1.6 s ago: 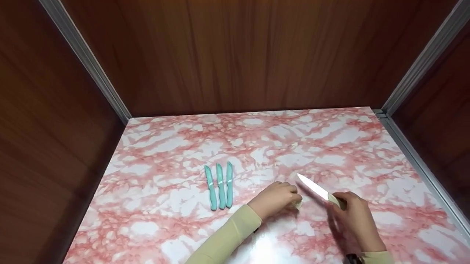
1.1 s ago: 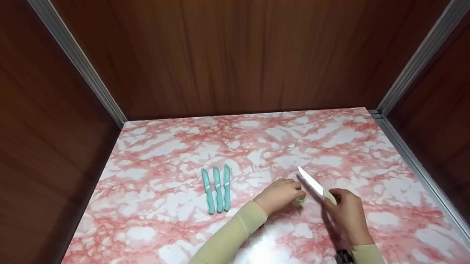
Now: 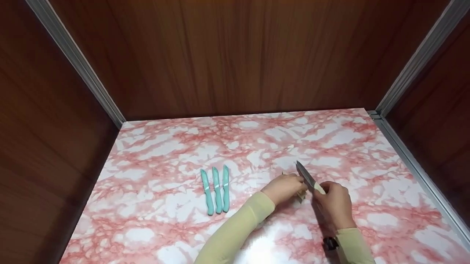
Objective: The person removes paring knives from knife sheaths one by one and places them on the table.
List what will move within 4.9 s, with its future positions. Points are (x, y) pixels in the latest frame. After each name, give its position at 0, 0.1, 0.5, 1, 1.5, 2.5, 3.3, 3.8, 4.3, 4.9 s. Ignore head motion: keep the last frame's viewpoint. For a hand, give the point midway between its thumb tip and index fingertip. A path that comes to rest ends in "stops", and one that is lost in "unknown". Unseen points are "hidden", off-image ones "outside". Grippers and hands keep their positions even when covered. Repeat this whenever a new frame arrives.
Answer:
cream knife sheath: (297, 194) (297, 193) (297, 193) (297, 191) (295, 186) (296, 186) (294, 183) stops

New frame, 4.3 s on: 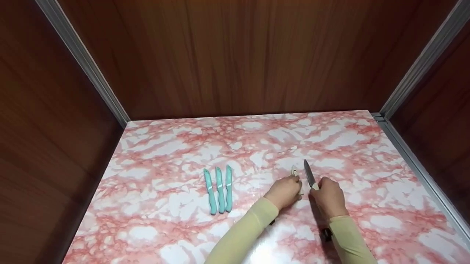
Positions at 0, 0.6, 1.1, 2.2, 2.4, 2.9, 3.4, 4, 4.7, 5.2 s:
left hand: (303, 190) (305, 188) (298, 184) (269, 176) (263, 176) (249, 174) (236, 172) (229, 172) (232, 175) (232, 177)
right hand: (319, 188) (319, 187) (319, 183) (294, 169) (290, 170) (279, 172) (266, 176) (258, 180) (244, 183) (235, 187)

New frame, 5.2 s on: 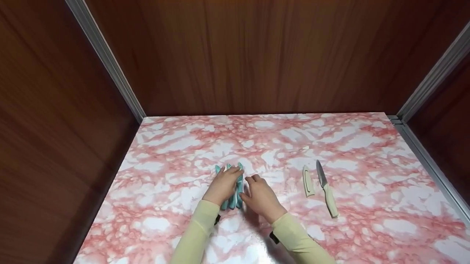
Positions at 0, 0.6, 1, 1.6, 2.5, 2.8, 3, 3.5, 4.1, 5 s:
teal paring knife: (239, 191) (238, 190) (239, 190) (239, 189) (239, 188) (241, 187) (242, 186) (246, 186) (252, 185) (263, 186)
teal knife sheath: (241, 170) (240, 168) (240, 168) (240, 167) (241, 167) (241, 167) (241, 167) (243, 168) (246, 170) (254, 178)
left hand: (243, 174) (245, 177) (247, 179) (246, 181) (247, 181) (247, 180) (248, 180) (252, 180) (255, 180) (263, 182)
right hand: (246, 184) (242, 185) (243, 185) (243, 185) (243, 188) (246, 189) (248, 187) (252, 184) (257, 181) (268, 183)

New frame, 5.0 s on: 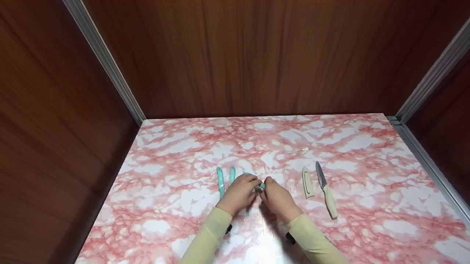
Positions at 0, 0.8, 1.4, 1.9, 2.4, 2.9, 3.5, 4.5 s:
teal paring knife: (262, 188) (273, 192) (278, 198) (282, 204) (288, 207) (289, 211) stops
teal knife sheath: (253, 180) (263, 186) (267, 193) (270, 198) (275, 204) (275, 208) (274, 211) (275, 212)
left hand: (263, 184) (273, 191) (273, 193) (275, 199) (278, 204) (278, 207) (278, 211) (284, 211)
right hand: (267, 185) (279, 192) (283, 197) (287, 202) (290, 205) (291, 209) stops

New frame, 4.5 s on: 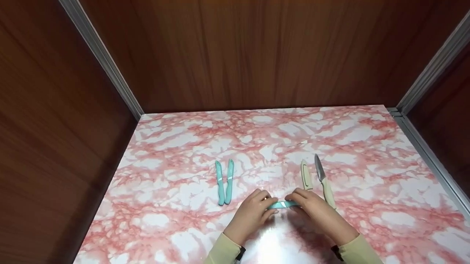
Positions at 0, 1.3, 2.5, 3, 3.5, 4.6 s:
right hand: (290, 203) (292, 202) (295, 201) (296, 201) (298, 201) (301, 199)

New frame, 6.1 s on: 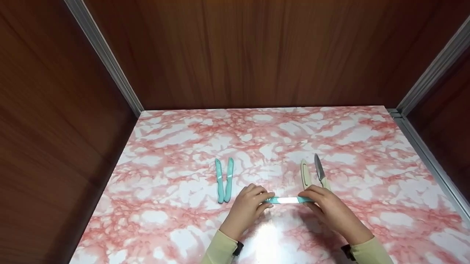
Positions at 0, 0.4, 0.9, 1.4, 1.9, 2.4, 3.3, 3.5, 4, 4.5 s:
teal paring knife: (298, 199) (300, 200) (300, 200) (302, 200) (304, 199) (305, 198) (309, 187) (308, 185) (303, 183) (298, 182)
teal knife sheath: (271, 200) (270, 200) (270, 200) (269, 200) (269, 200) (269, 200) (273, 199) (276, 199) (280, 197) (282, 193)
left hand: (278, 199) (277, 199) (277, 199) (276, 198) (275, 198) (274, 198) (278, 198) (280, 198) (284, 196) (285, 191)
right hand: (304, 199) (305, 199) (305, 200) (307, 199) (309, 199) (310, 198) (313, 188) (312, 186) (306, 184) (299, 183)

